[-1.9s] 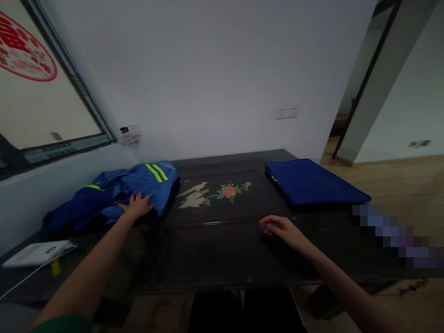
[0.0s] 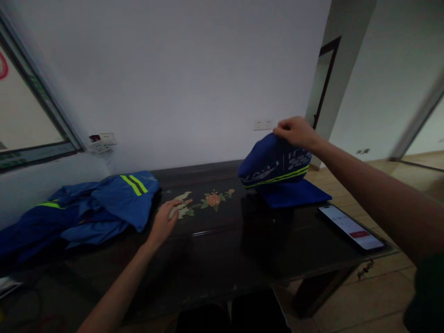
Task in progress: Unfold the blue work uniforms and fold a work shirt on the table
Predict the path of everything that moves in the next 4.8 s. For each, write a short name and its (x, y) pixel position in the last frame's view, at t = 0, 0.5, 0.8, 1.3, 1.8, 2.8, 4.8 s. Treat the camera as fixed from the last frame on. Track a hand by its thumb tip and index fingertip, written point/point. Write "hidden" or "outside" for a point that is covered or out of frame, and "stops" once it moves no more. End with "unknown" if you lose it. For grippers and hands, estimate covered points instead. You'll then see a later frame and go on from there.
dark blue work shirt with white logo: (276, 161) (226, 190) (209, 151) (211, 254) (213, 251) (187, 236) hidden
left hand: (178, 209)/(182, 202) (184, 191)/(181, 183) (128, 159)/(123, 143) (193, 237)/(193, 229) (188, 217)/(189, 220) (205, 166)/(199, 171) unknown
right hand: (274, 129)/(283, 137) (272, 118)/(279, 126) (270, 92)/(271, 108) (249, 219)/(245, 211) (253, 209)/(254, 213) (220, 203)/(212, 203) (231, 192)/(231, 186)

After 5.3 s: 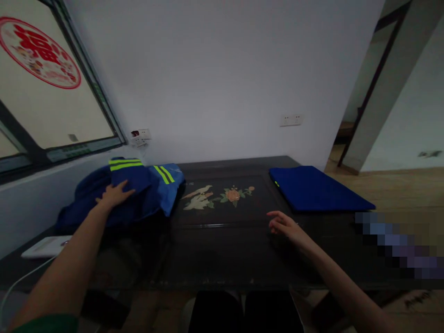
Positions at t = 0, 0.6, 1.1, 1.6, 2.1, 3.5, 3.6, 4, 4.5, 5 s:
royal blue work shirt with gray logo: (318, 189) (316, 188) (310, 187) (260, 202) (216, 214) (306, 183) (339, 184) (292, 210) (225, 152) (214, 164)
right hand: (270, 221)/(269, 215) (322, 197)/(333, 198) (316, 194)/(315, 199) (252, 219)/(255, 224) (229, 190)/(240, 201) (385, 53)/(379, 87) outside/(443, 66) (355, 98)/(356, 118) (299, 129)/(311, 140) unknown

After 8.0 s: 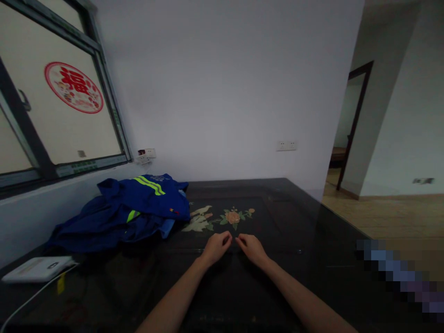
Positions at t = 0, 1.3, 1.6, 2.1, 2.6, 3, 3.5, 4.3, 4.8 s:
royal blue work shirt with gray logo: (149, 197) (149, 197) (149, 197) (149, 197) (149, 197) (149, 197) (149, 197) (152, 196) (232, 236)
left hand: (231, 239)/(231, 244) (233, 242)/(235, 245) (233, 243)/(234, 246) (233, 244)/(235, 246) (233, 243)/(234, 246) (230, 242)/(231, 245) (181, 208)/(181, 206) (178, 183)/(176, 179) (286, 285)/(288, 268)
right hand: (237, 238)/(239, 247) (239, 243)/(242, 248) (240, 246)/(240, 246) (242, 249)/(240, 247) (242, 249)/(240, 248) (242, 250)/(239, 248) (242, 250)/(240, 248) (242, 248)/(240, 248) (264, 214)/(263, 214)

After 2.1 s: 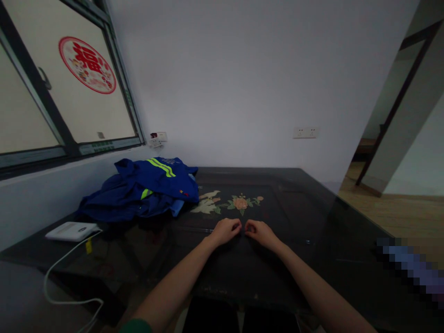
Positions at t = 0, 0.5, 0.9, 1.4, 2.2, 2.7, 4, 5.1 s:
royal blue work shirt with gray logo: (160, 179) (160, 179) (160, 179) (160, 179) (162, 176) (240, 220) (255, 245) (243, 254)
left hand: (239, 228)/(241, 230) (239, 227)/(241, 230) (237, 226)/(238, 229) (190, 191)/(190, 189) (187, 166)/(185, 162) (293, 273)/(296, 257) (185, 228)/(194, 222) (210, 225)/(215, 218)
right hand: (248, 234)/(246, 231) (248, 234)/(246, 232) (248, 234)/(246, 233) (248, 235)/(246, 233) (248, 233)/(246, 233) (274, 202)/(273, 202) (314, 245)/(311, 246) (308, 256)/(302, 246)

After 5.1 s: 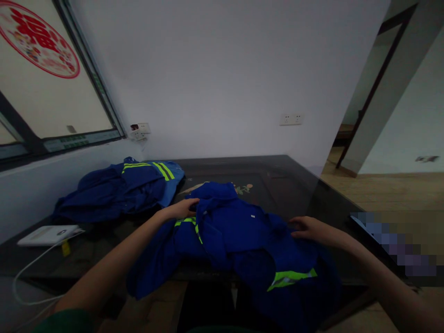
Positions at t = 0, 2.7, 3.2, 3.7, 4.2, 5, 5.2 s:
royal blue work shirt with gray logo: (232, 239) (241, 197) (242, 228) (241, 226) (239, 226) (234, 227) (235, 226)
left hand: (200, 215)/(205, 208) (189, 100)/(185, 102) (210, 195)/(212, 190) (188, 185)/(188, 186) (184, 181)/(181, 187) (217, 174)/(222, 175) (220, 182)/(227, 185)
right hand: (292, 234)/(287, 226) (296, 83)/(294, 85) (264, 189)/(259, 183) (258, 179)/(252, 179) (227, 181)/(227, 182) (251, 180)/(245, 181) (249, 186)/(243, 185)

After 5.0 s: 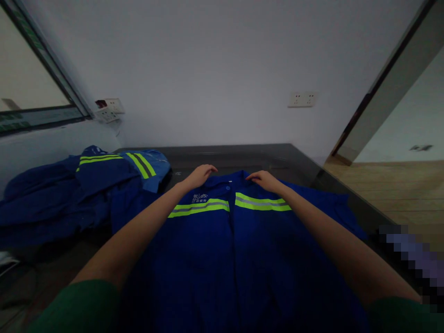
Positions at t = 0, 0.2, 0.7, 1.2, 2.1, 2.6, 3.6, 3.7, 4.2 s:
royal blue work shirt with gray logo: (232, 245) (233, 241) (234, 243) (235, 241) (234, 240) (232, 239) (229, 235) (229, 236) (233, 235)
left hand: (210, 171)/(216, 172) (213, 181)/(223, 184) (207, 184)/(215, 183) (225, 187)/(225, 188) (225, 183)/(225, 183) (225, 183)/(225, 183) (204, 177)/(202, 180) (206, 181)/(203, 184) (207, 174)/(206, 170)
right hand: (253, 180)/(245, 180) (251, 186)/(243, 184) (256, 189)/(251, 189) (246, 192)/(238, 196) (232, 177)/(233, 177) (226, 184)/(228, 183) (246, 169)/(246, 168) (257, 172)/(260, 174) (261, 179)/(266, 176)

